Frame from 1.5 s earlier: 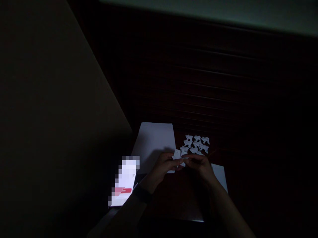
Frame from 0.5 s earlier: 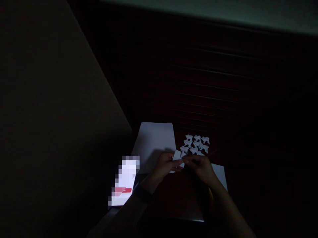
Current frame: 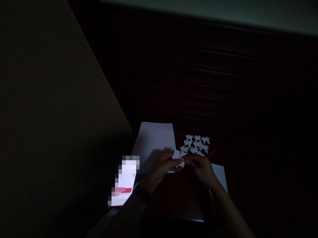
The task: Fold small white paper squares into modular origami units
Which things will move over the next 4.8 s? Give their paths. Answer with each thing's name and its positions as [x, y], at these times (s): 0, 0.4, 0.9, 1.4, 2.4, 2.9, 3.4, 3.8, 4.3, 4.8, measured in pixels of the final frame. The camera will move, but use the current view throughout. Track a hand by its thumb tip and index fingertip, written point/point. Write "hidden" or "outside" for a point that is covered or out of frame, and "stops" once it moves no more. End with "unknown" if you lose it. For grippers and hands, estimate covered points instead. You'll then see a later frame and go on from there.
small folded white paper square: [178, 158] [178, 159] [179, 159] [179, 159] [179, 162] [182, 163] [183, 162] [182, 167] [182, 168] [185, 185]
left hand: [182, 160]/[184, 159] [182, 157]/[184, 159] [183, 157]/[184, 160] [183, 158]/[184, 161] [182, 154]/[180, 162] [185, 158]/[183, 164] [184, 157]/[183, 163] [187, 164]/[188, 163] [182, 167]/[186, 162] [184, 181]/[185, 178]
right hand: [187, 160]/[182, 158] [187, 161]/[183, 159] [188, 159]/[188, 156] [187, 160]/[188, 157] [185, 159]/[188, 166] [183, 164]/[185, 168] [182, 166]/[183, 166] [185, 167]/[186, 170] [182, 170]/[183, 170] [184, 183]/[187, 187]

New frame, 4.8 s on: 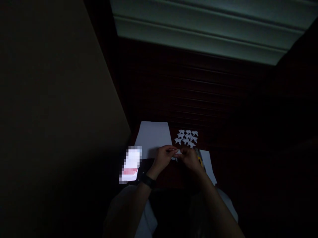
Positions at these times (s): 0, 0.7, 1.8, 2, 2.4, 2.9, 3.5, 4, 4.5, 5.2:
small folded white paper square: [178, 154] [182, 144] [182, 137] [180, 135] [181, 136] [181, 136] [181, 136] stops
left hand: [177, 150]/[177, 149] [181, 140]/[182, 142] [180, 133]/[180, 135] [180, 137]/[180, 132] [179, 139]/[181, 135] [180, 140]/[181, 136] [180, 140]/[180, 138] [180, 141]/[180, 140] [180, 143]/[179, 141] [180, 143]/[179, 143]
right hand: [177, 153]/[179, 157] [183, 144]/[183, 147] [185, 138]/[183, 137] [184, 138]/[183, 137] [185, 139]/[184, 134] [185, 139]/[184, 135] [185, 141]/[183, 137] [183, 142]/[183, 139] [183, 144]/[182, 140] [182, 143]/[183, 142]

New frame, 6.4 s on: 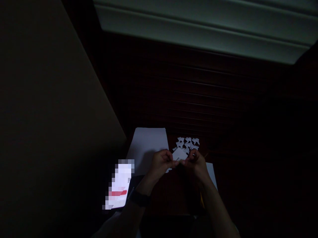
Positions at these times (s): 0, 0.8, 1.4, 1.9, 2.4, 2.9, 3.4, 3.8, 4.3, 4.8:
small folded white paper square: [180, 155] [179, 154] [178, 154] [178, 154] [178, 162] [183, 166] [183, 165] [184, 163] [187, 161] [184, 158]
left hand: [180, 162]/[173, 160] [179, 160]/[168, 158] [179, 159]/[169, 153] [178, 159]/[171, 150] [181, 166]/[176, 153] [182, 171]/[181, 163] [183, 170]/[180, 153] [184, 168]/[180, 154] [181, 161]/[182, 161] [181, 160]/[181, 162]
right hand: [184, 161]/[191, 159] [182, 160]/[191, 159] [181, 160]/[190, 159] [181, 161]/[188, 157] [178, 170]/[179, 154] [181, 172]/[181, 158] [182, 172]/[182, 159] [181, 169]/[181, 157] [182, 166]/[184, 152] [181, 165]/[183, 150]

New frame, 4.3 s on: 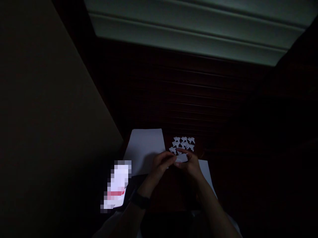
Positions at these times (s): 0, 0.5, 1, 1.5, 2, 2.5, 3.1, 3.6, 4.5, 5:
small folded white paper square: [181, 158] [179, 156] [179, 155] [179, 155] [173, 151] [170, 154] [173, 159] stops
left hand: [175, 158]/[177, 158] [175, 157]/[176, 159] [175, 156]/[178, 159] [176, 156]/[177, 157] [172, 153]/[171, 152] [170, 154]/[165, 150] [170, 157]/[171, 155] stops
right hand: [177, 163]/[179, 150] [176, 162]/[178, 148] [176, 160]/[178, 148] [178, 157]/[180, 147] [178, 155]/[180, 148] unknown

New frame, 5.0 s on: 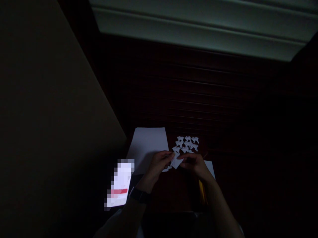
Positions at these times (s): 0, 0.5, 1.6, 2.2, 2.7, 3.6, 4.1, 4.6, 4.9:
small folded white paper square: [176, 161] [177, 162] [177, 162] [178, 160] [181, 154] [181, 151] stops
left hand: [174, 155]/[175, 155] [176, 155]/[177, 156] [177, 156]/[177, 156] [178, 158]/[177, 154] [181, 160]/[181, 159] [180, 159]/[180, 156] [179, 156]/[180, 152] [177, 153]/[177, 151] [176, 153]/[176, 150]
right hand: [182, 165]/[180, 159] [181, 166]/[178, 161] [180, 169]/[176, 164] [180, 167]/[179, 163] [184, 161]/[182, 156] [185, 156]/[185, 156] [183, 157]/[184, 156] [183, 155]/[185, 154] [182, 156]/[186, 153]

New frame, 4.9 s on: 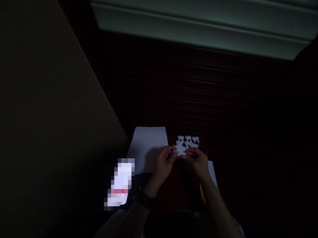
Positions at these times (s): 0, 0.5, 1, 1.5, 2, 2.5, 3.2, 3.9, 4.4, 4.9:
left hand: [177, 152]/[177, 150] [179, 157]/[178, 152] [179, 155]/[178, 151] [180, 156]/[175, 144] [181, 155]/[176, 147] [181, 156]/[175, 149] [179, 157]/[174, 148] stops

